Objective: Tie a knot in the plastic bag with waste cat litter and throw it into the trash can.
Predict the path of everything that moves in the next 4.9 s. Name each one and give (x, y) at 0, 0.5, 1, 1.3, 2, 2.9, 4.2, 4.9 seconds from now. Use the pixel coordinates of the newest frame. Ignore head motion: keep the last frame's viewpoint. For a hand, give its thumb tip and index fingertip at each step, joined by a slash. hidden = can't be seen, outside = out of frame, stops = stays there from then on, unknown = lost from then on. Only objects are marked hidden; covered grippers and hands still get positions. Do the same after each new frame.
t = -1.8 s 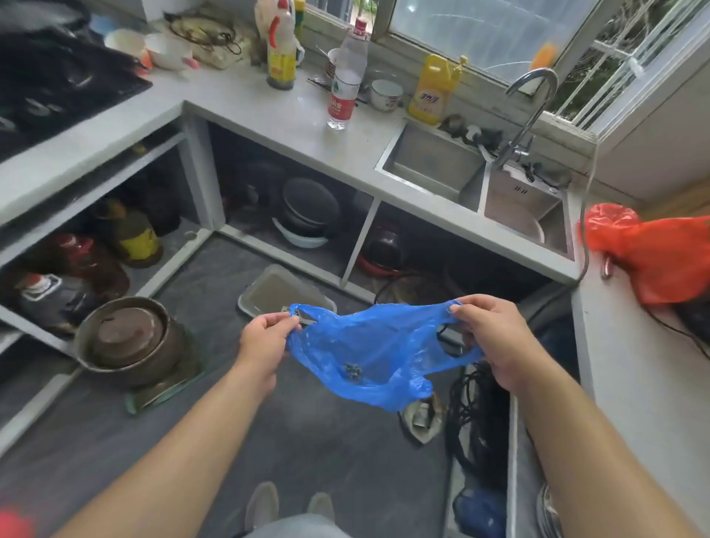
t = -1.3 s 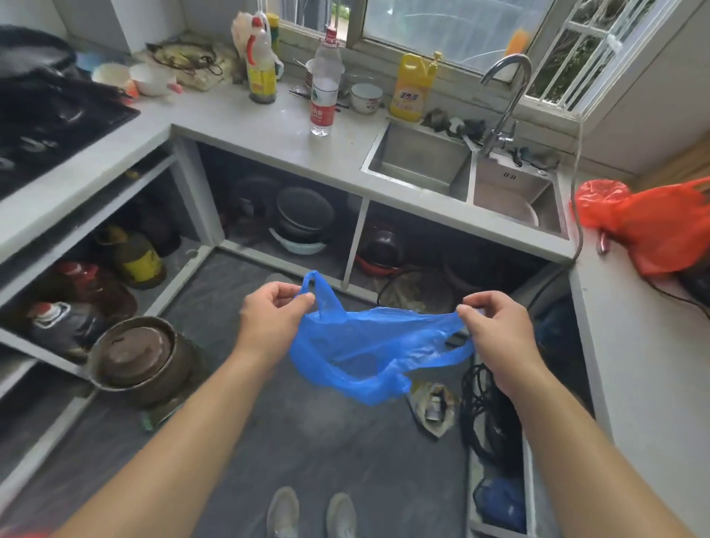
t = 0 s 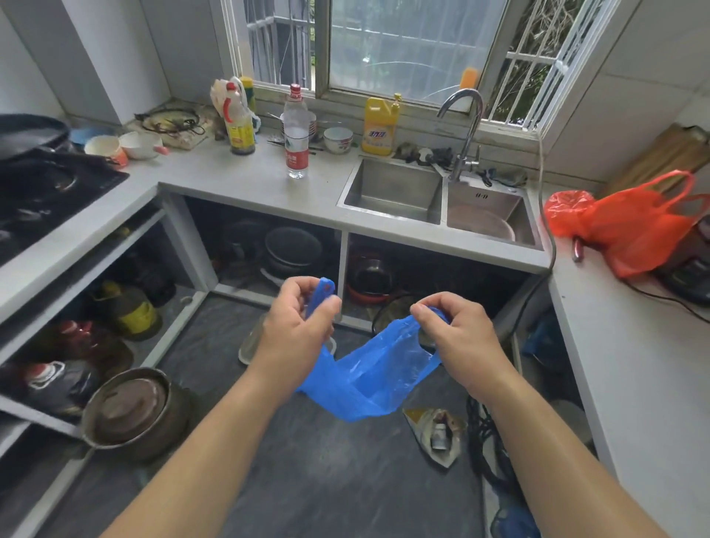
blue plastic bag: (366, 375) (387, 403) (385, 391) (376, 372) (421, 407) (400, 439) (222, 394) (122, 405)
left hand: (336, 300)/(329, 291) (390, 326)/(397, 304) (377, 313)/(376, 306) (372, 290)/(370, 286) (407, 325)/(391, 326) (383, 344)/(361, 368) (171, 315)/(174, 346) (78, 350)/(4, 373)
right hand: (415, 304)/(411, 314) (384, 305)/(381, 302) (394, 302)/(389, 308) (376, 318)/(379, 323) (418, 318)/(440, 328) (402, 343)/(384, 357) (215, 321)/(201, 311) (114, 317)/(94, 327)

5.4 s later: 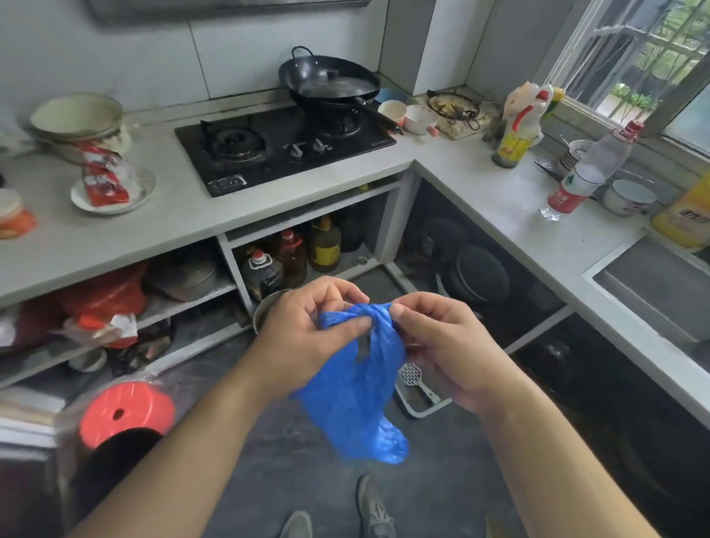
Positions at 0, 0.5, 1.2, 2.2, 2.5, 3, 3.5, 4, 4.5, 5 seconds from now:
blue plastic bag: (353, 388) (409, 345) (400, 363) (298, 357) (267, 355) (262, 367) (333, 378) (332, 362) (220, 427) (61, 505)
left hand: (366, 320)/(334, 329) (386, 283)/(378, 283) (392, 323)/(368, 293) (231, 323)/(243, 317) (174, 340)/(180, 331) (237, 298)/(240, 288) (322, 332)/(309, 315) (322, 366)/(316, 349) (270, 399)/(222, 388) (126, 471)/(108, 483)
right hand: (388, 312)/(383, 322) (407, 278)/(407, 283) (379, 294)/(381, 294) (337, 291)/(328, 288) (341, 298)/(334, 290) (264, 314)/(253, 295) (280, 312)/(293, 322) (289, 273)/(310, 277) (120, 399)/(164, 404) outside

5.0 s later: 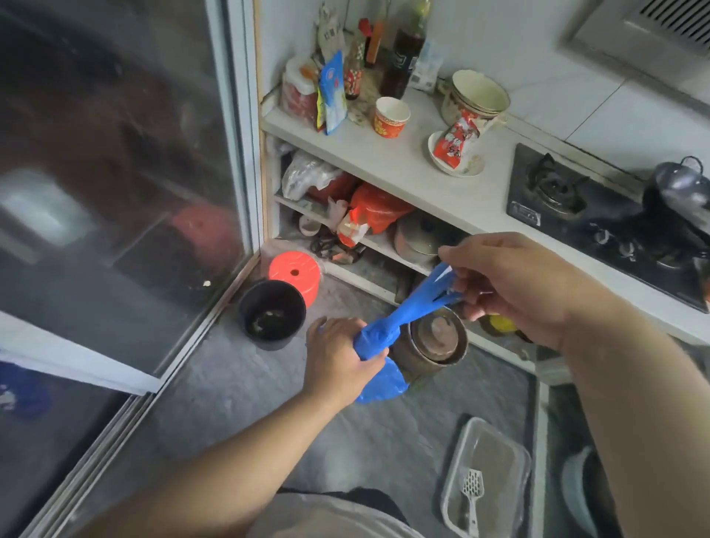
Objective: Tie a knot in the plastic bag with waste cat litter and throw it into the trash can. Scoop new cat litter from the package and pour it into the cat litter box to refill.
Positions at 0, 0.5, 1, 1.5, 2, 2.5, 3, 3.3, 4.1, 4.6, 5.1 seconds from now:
blue plastic bag: (379, 346) (326, 309) (292, 287) (296, 281) (266, 324) (269, 304) (268, 320) (271, 321) (268, 305) stops
left hand: (376, 352)/(364, 347) (324, 306)/(310, 302) (305, 274)/(275, 261) (270, 274)/(262, 265) (251, 301)/(249, 297) (248, 301)/(247, 298) (239, 310)/(235, 310) (246, 313)/(241, 312) (294, 294)/(298, 288) (361, 440)/(371, 427) outside
right hand: (435, 255)/(453, 280) (362, 193)/(371, 211) (303, 180)/(312, 191) (298, 258)/(296, 267) (282, 284)/(277, 290) (277, 281)/(272, 288) (274, 306)/(273, 308) (279, 312)/(282, 306) (343, 314)/(341, 316) (381, 514)/(385, 506) outside

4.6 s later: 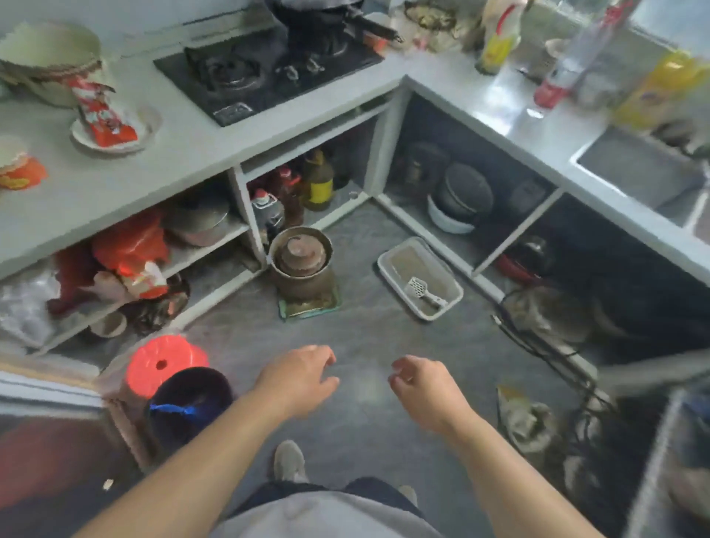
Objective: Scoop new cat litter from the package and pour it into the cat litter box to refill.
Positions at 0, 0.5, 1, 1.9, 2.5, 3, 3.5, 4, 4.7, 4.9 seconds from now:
white paper cup: hidden (529, 424) (529, 424) (529, 424) (526, 422) (520, 419) (517, 419) (524, 418) (518, 420) (515, 420)
left hand: (339, 372)/(334, 357) (546, 448)/(533, 429) (568, 403)/(557, 394) (558, 388)/(554, 386) (529, 401)/(542, 403) (525, 406)/(536, 412) (525, 402)/(535, 408) (523, 403)/(529, 407) stops
right hand: (394, 377)/(392, 370) (602, 489)/(593, 491) (628, 474)/(619, 473) (575, 428)/(572, 429) (530, 426)/(538, 417) (520, 419)/(536, 410) (519, 422)/(529, 418) (520, 423)/(536, 419) (521, 423)/(530, 421) (519, 422)/(529, 422)

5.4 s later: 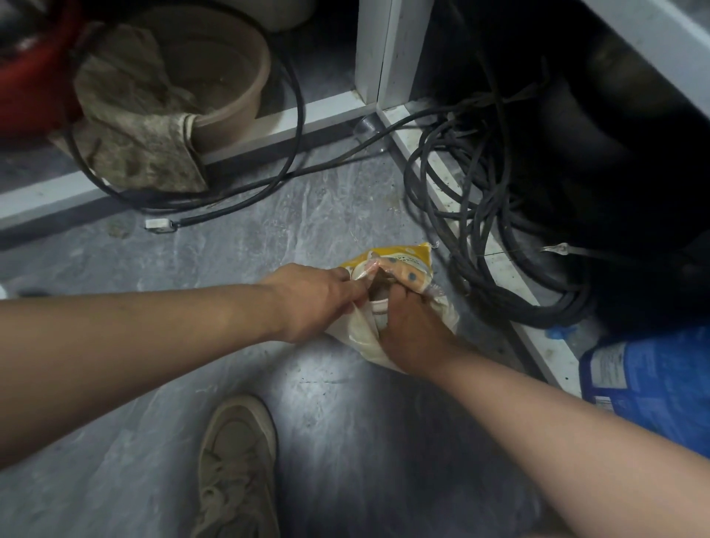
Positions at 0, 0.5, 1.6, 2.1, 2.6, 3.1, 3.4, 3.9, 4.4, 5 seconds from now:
white paper cup: (383, 305) (400, 319) (356, 250) (289, 239) (63, 251) outside outside outside outside outside
yellow and white cat litter package: (386, 297) (386, 306) (366, 345) (366, 345) (366, 345) (366, 345) hidden hidden hidden hidden
left hand: (354, 303)/(371, 288) (348, 304)/(376, 276) (324, 256)/(336, 236) (263, 274)/(261, 254) outside outside outside outside outside outside
right hand: (385, 319)/(389, 297) (405, 351)/(418, 328) (342, 290)/(365, 231) (284, 279)/(297, 221) (53, 311)/(58, 225) outside outside outside outside outside

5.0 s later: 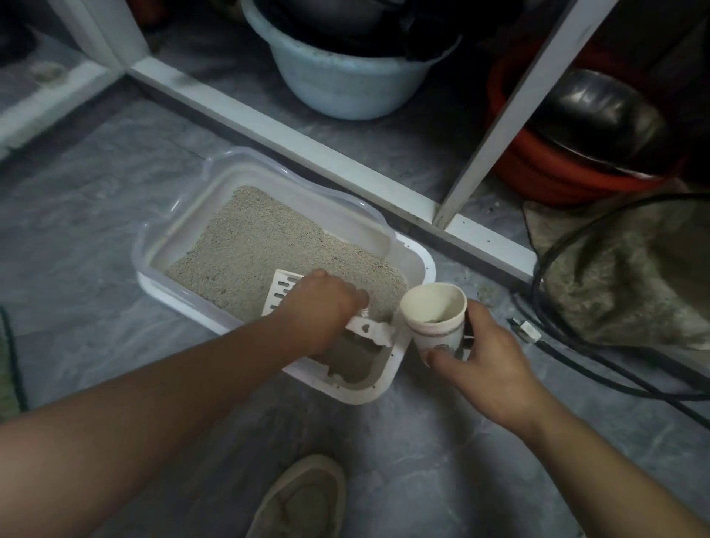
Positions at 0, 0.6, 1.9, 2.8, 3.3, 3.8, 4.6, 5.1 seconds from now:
white paper cup: (434, 319) (425, 318) (409, 311) (405, 308) (391, 316) (354, 342) (334, 340) (358, 317)
white slotted litter scoop: (322, 308) (304, 285) (278, 285) (276, 286) (277, 283) (273, 272) stops
left hand: (345, 320)/(357, 306) (328, 295)/(339, 290) (295, 292)/(312, 275) (292, 295)/(311, 276) (295, 289)/(311, 270) (293, 278)/(303, 253) stops
right hand: (427, 350)/(441, 297) (420, 349)/(429, 300) (410, 340)/(418, 312) (406, 336)/(413, 312) (396, 346)/(401, 323) (359, 373)/(360, 341) (345, 370)/(340, 338) (362, 345)/(365, 319)

